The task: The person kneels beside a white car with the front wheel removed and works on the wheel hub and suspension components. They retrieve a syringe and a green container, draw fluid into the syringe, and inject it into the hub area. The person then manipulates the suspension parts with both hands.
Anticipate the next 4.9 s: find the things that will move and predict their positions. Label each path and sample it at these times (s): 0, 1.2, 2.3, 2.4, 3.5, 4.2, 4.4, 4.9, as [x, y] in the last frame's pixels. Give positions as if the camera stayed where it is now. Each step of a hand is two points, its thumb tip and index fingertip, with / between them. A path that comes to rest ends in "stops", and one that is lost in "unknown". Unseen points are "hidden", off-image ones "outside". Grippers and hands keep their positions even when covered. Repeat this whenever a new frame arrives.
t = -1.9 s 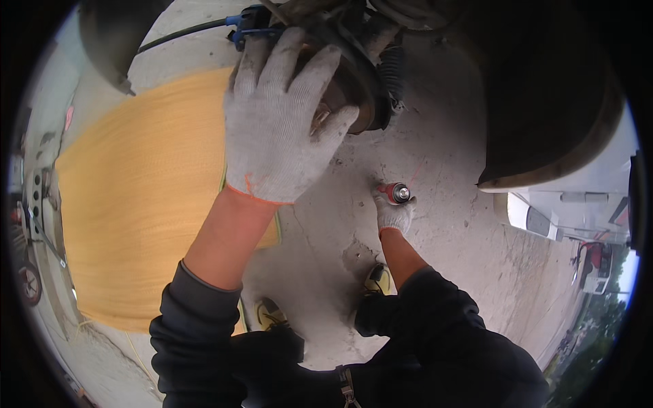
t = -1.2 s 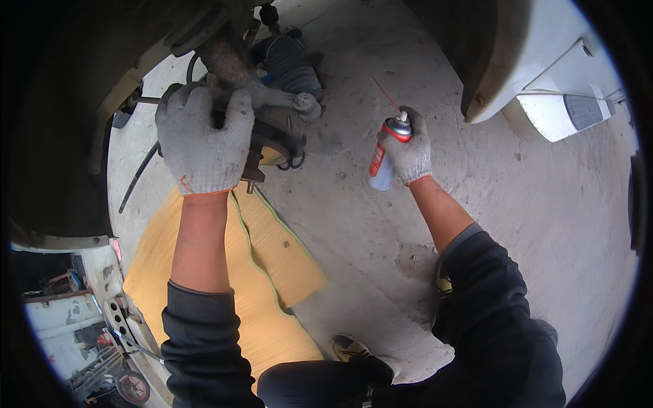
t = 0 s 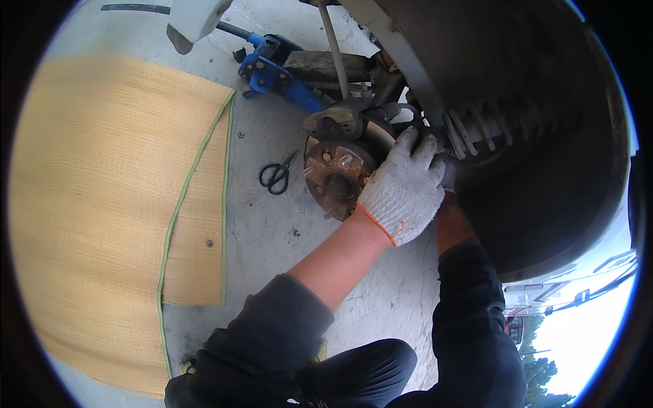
right hand: [420, 149]/[431, 129] [418, 149]/[422, 133] [416, 157]/[418, 146] [419, 156]/[420, 148] [417, 150]/[420, 139] [415, 153]/[421, 140] [413, 155]/[421, 141] [408, 156]/[418, 139]

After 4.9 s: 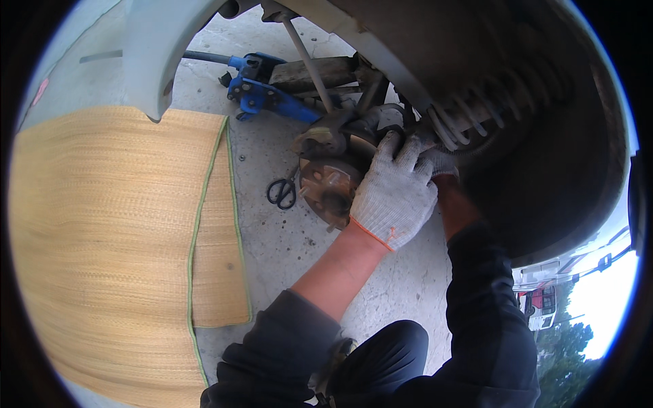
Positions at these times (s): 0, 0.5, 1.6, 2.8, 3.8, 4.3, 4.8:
red and white aerosol spray can: hidden [409, 168] [403, 156] [403, 200] stops
left hand: [431, 195]/[425, 183] [422, 185]/[431, 148] [414, 179]/[417, 148] [402, 172]/[401, 137] stops
right hand: [407, 149]/[415, 130] [405, 150]/[419, 134] [399, 137]/[416, 119] [405, 177]/[421, 156] stops

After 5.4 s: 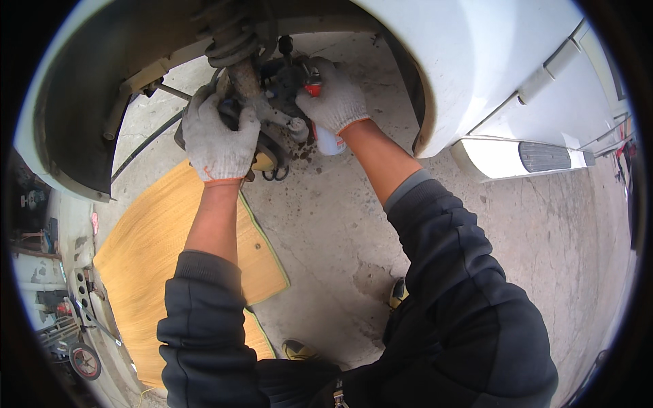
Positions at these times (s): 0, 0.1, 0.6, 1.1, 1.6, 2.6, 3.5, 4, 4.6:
red and white aerosol spray can: [322, 114] [330, 121] [347, 139] [317, 111] [316, 103] [411, 196] [385, 291] hidden hidden
left hand: [244, 109]/[219, 93] [244, 109]/[218, 94] [246, 111]/[220, 94] [247, 111]/[221, 94] [246, 112]/[220, 93] [297, 256]/[259, 205] unknown
right hand: [302, 93]/[312, 60] [310, 101]/[324, 70] [330, 119]/[341, 86] [297, 92]/[305, 59] [295, 85]/[305, 56] [408, 194]/[423, 162] [250, 333]/[263, 324] [162, 314]/[162, 304] [140, 396]/[140, 393]

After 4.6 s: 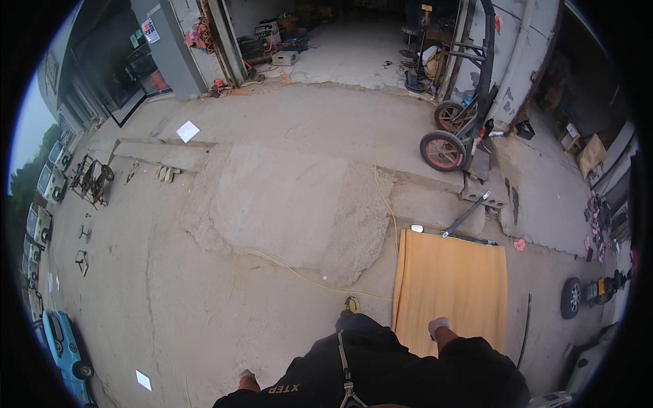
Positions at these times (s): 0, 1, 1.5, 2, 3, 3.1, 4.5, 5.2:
plastic syringe with needle: hidden hidden hidden hidden hidden hidden [492, 17] outside
left hand: [254, 358]/[255, 364] [285, 101]/[285, 112] [278, 112]/[274, 122] [307, 53]/[304, 59] [348, 26]/[345, 30] [351, 24]/[348, 28] [383, 32]/[379, 35] [405, 8]/[407, 12]
right hand: [432, 336]/[433, 335] [413, 177]/[417, 188] [408, 76]/[410, 81] [400, 60]/[401, 66] [438, 3]/[440, 5] [445, 4]/[448, 6] [494, 14]/[494, 16] outside

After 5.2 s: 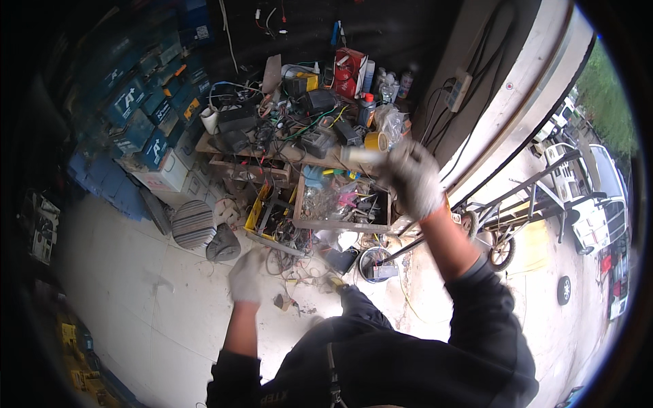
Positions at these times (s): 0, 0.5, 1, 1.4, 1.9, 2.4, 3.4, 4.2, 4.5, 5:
plastic syringe with needle: [363, 156] [403, 297] [481, 342] [511, 334] [551, 316] [570, 300] [582, 247] [552, 183] [540, 164] [512, 134]
left hand: [252, 258]/[257, 253] [381, 267]/[382, 262] [484, 322]/[484, 318] [516, 314]/[516, 311] [557, 300]/[556, 299] [572, 287]/[572, 287] [577, 239]/[574, 237] [531, 187]/[526, 189] [505, 219]/[500, 226] [488, 208]/[484, 213]
right hand: [392, 152]/[393, 151] [409, 310]/[412, 298] [476, 351]/[476, 340] [510, 342]/[511, 332] [546, 321]/[547, 318] [569, 304]/[568, 302] [583, 249]/[580, 249] [557, 247]/[557, 247] [539, 168]/[540, 168] [512, 136]/[512, 137]

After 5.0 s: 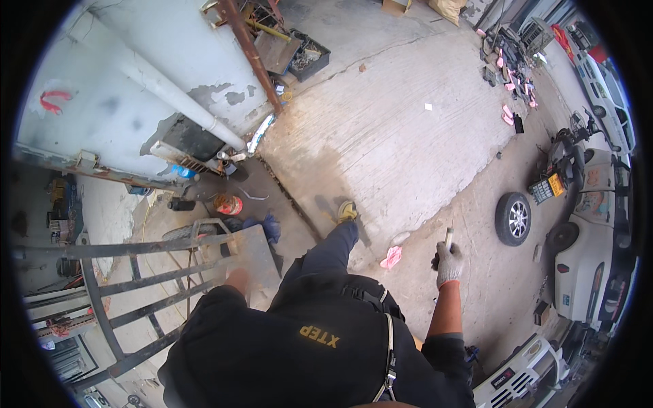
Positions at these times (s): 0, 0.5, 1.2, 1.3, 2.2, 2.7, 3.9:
plastic syringe with needle: [449, 240] [462, 131] [455, 45] [455, 44] outside hidden hidden
left hand: [252, 261]/[249, 260] [332, 67]/[325, 71] [335, 82]/[332, 94] [336, 47]/[333, 57] [341, 38]/[349, 49] [290, 25]/[293, 31] [258, 34]/[258, 39]
right hand: [440, 243]/[440, 247] [460, 236]/[461, 235] [454, 47]/[457, 48] [455, 47]/[457, 48] outside outside outside

